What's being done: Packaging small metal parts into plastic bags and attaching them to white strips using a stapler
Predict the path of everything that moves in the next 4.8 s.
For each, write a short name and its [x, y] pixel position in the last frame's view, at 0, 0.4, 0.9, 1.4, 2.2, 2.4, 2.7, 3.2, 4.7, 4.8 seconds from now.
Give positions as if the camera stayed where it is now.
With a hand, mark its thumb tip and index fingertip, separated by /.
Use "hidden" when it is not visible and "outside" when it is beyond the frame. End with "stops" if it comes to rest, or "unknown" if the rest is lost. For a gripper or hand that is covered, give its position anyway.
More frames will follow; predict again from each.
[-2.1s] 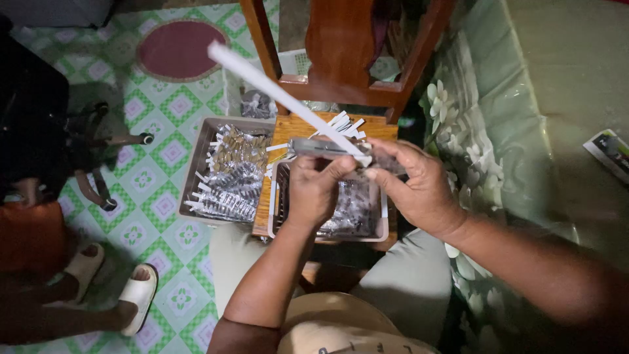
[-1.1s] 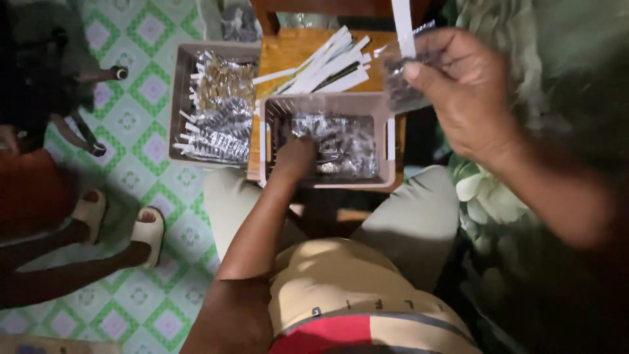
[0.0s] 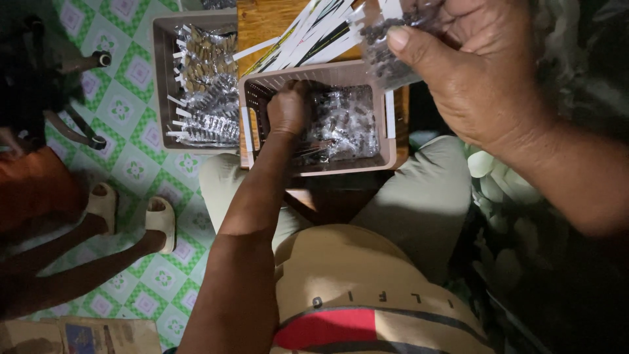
white strip with bags attached: [390, 9] [387, 8] [387, 11] [383, 17] [382, 22] [382, 21] [381, 16] [384, 16] outside [254, 2]
small clear bag of dark parts: hidden hidden hidden hidden hidden hidden hidden [326, 103] [318, 116] [319, 118]
left hand: [304, 84]/[306, 93] [314, 98]/[319, 86] [304, 96]/[308, 92] [312, 85]/[306, 90] [331, 111]/[332, 109] [327, 111]/[331, 111] [327, 109]/[327, 105] [321, 95]/[321, 96] [257, 89]/[307, 96] [285, 110]/[296, 85]
right hand: [385, 30]/[392, 1] [388, 32]/[401, 8] [386, 32]/[392, 10] [383, 33]/outside [381, 36]/[391, 8] [380, 36]/[393, 4] [381, 35]/[388, 6] [382, 34]/outside [356, 92]/[358, 91] [358, 94]/[360, 93]

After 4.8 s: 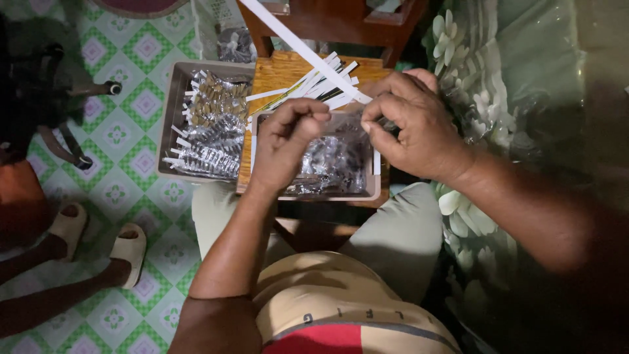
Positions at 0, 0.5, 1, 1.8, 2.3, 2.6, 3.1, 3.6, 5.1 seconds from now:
white strip with bags attached: [304, 50] [326, 43] [351, 30] [324, 19] [317, 19] [320, 18] [320, 16] [321, 10] [333, 10]
small clear bag of dark parts: [339, 133] [351, 135] [356, 115] [358, 108] [368, 107] [372, 109] [380, 110] stops
left hand: [317, 121]/[323, 108] [345, 126]/[337, 124] [334, 108]/[330, 111] [348, 85]/[341, 77] [353, 80]/[348, 81] [356, 82]/[351, 84] [359, 81]/[354, 87] [362, 84]/[357, 90] [331, 88]/[332, 78]
right hand: [367, 121]/[369, 120] [367, 120]/[361, 119] [379, 102]/[365, 97] [374, 104]/[373, 51] [374, 108]/[368, 66] [380, 108]/[368, 79] [374, 97]/[372, 90] [373, 104]/[375, 95] [377, 97]/[375, 86]

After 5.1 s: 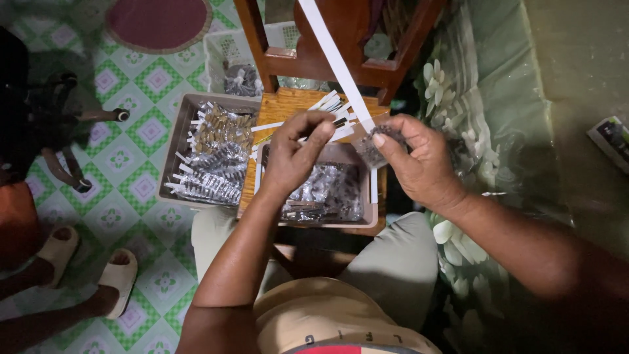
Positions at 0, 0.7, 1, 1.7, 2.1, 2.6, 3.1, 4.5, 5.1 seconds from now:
metal stapler: [305, 209] [304, 204] [304, 202] [282, 129] [286, 123] [296, 133] [310, 133] [318, 144] [311, 128]
white strip with bags attached: [336, 62] [349, 57] [348, 57] [327, 63] [320, 62] [304, 68] [297, 70] [296, 103] [311, 83]
left hand: [333, 126]/[334, 118] [313, 201]/[310, 200] [317, 202]/[314, 198] [270, 129]/[298, 120] [297, 135]/[309, 114] [320, 145]/[315, 121] [332, 148]/[328, 143] [344, 156]/[335, 151] [333, 149]/[327, 141]
right hand: [374, 135]/[372, 126] [381, 128]/[380, 120] [381, 131]/[378, 122] [372, 141]/[369, 132] [369, 139]/[367, 133] [368, 145]/[365, 138] [367, 148]/[364, 141] [359, 158]/[365, 132] [363, 148]/[365, 117]

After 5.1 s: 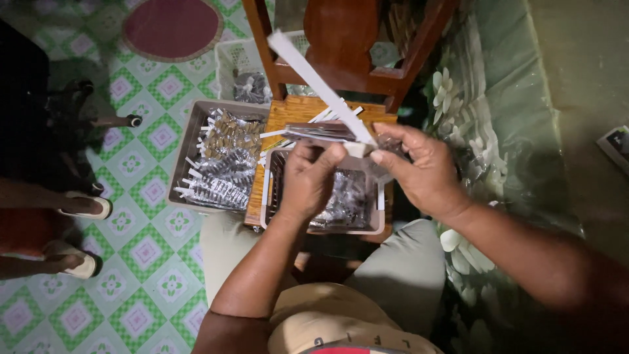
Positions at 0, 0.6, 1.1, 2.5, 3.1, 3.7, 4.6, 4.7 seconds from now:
metal stapler: [326, 135] [315, 198] [313, 216] stops
white strip with bags attached: [322, 90] [385, 107] [387, 121] [381, 120] [382, 121] [382, 121] [389, 107] [391, 101]
small clear bag of dark parts: [388, 154] [395, 145] [395, 143] [396, 148] [394, 146] [394, 145] [399, 143] [402, 140]
small clear bag of dark parts: hidden hidden hidden hidden [345, 187] [346, 185] [346, 173] [345, 172]
left hand: [343, 155]/[337, 147] [298, 206]/[305, 197] [305, 218]/[308, 209] [348, 190]/[343, 190] [334, 183]/[338, 179] [343, 180]/[343, 175] [333, 194]/[348, 166] [337, 184]/[345, 166]
right hand: [372, 154]/[374, 124] [390, 137]/[399, 123] [388, 134]/[394, 125] [386, 139]/[392, 129] [386, 138]/[393, 127] [386, 136]/[393, 126] [393, 131]/[401, 118] [395, 127]/[403, 115]

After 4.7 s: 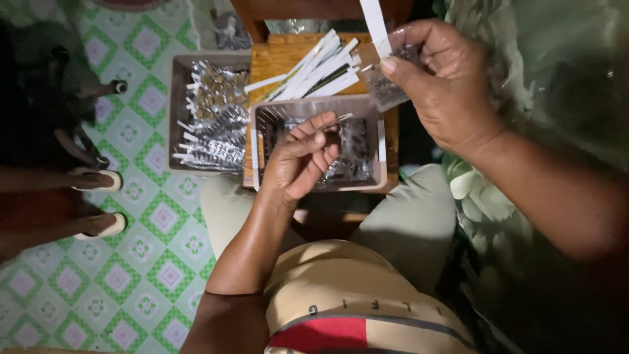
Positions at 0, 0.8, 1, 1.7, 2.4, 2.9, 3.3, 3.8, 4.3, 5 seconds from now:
white strip with bags attached: [375, 27] outside outside outside outside outside outside outside outside outside
small clear bag of dark parts: [332, 124] [312, 68] [341, 72] [346, 96] [329, 106] [357, 114] [331, 112] [345, 86] [350, 87] [352, 83]
left hand: [324, 139]/[333, 117] [322, 67]/[318, 56] [349, 69]/[342, 57] [357, 111]/[347, 106] [322, 118]/[335, 91] [329, 123]/[358, 111] [297, 105]/[313, 111] [322, 56]/[321, 48] [342, 66]/outside [321, 52]/[309, 24]
right hand: [382, 61]/[392, 44] [391, 51]/[380, 40] [374, 71]/[369, 43] [355, 107]/[359, 90] [357, 107]/[360, 101] [363, 120]/[367, 116] [361, 111]/[357, 102] [361, 91]/[353, 32] [360, 90]/[345, 33] [374, 74]/[365, 24]

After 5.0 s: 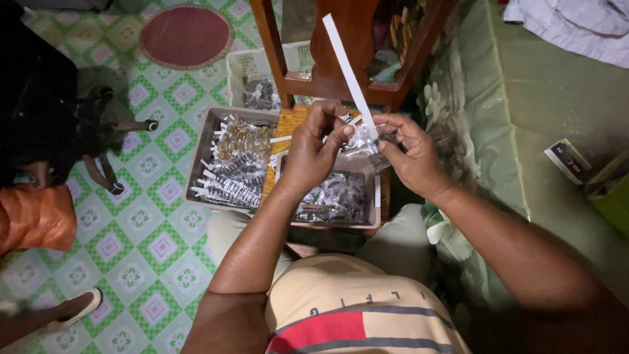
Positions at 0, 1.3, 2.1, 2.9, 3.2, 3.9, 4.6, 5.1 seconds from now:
white strip with bags attached: [351, 78] [346, 72] [352, 63] [338, 76] [336, 72] [344, 65] [356, 93] [344, 70]
small clear bag of dark parts: [365, 147] [350, 138] [361, 133] [368, 142] [372, 142] [378, 141] [390, 144] [378, 140]
left hand: [349, 127]/[344, 112] [353, 155]/[348, 125] [342, 137]/[349, 127] [361, 128]/[338, 84] [372, 126]/[331, 52] [377, 124]/[332, 53] [392, 138]/[355, 64] [378, 126]/[340, 61]
right hand: [378, 143]/[375, 115] [379, 148]/[366, 141] [385, 140]/[375, 119] [377, 145]/[379, 108] [380, 144]/[383, 103] [379, 144]/[376, 117] [381, 141]/[380, 135] [374, 148]/[373, 137]

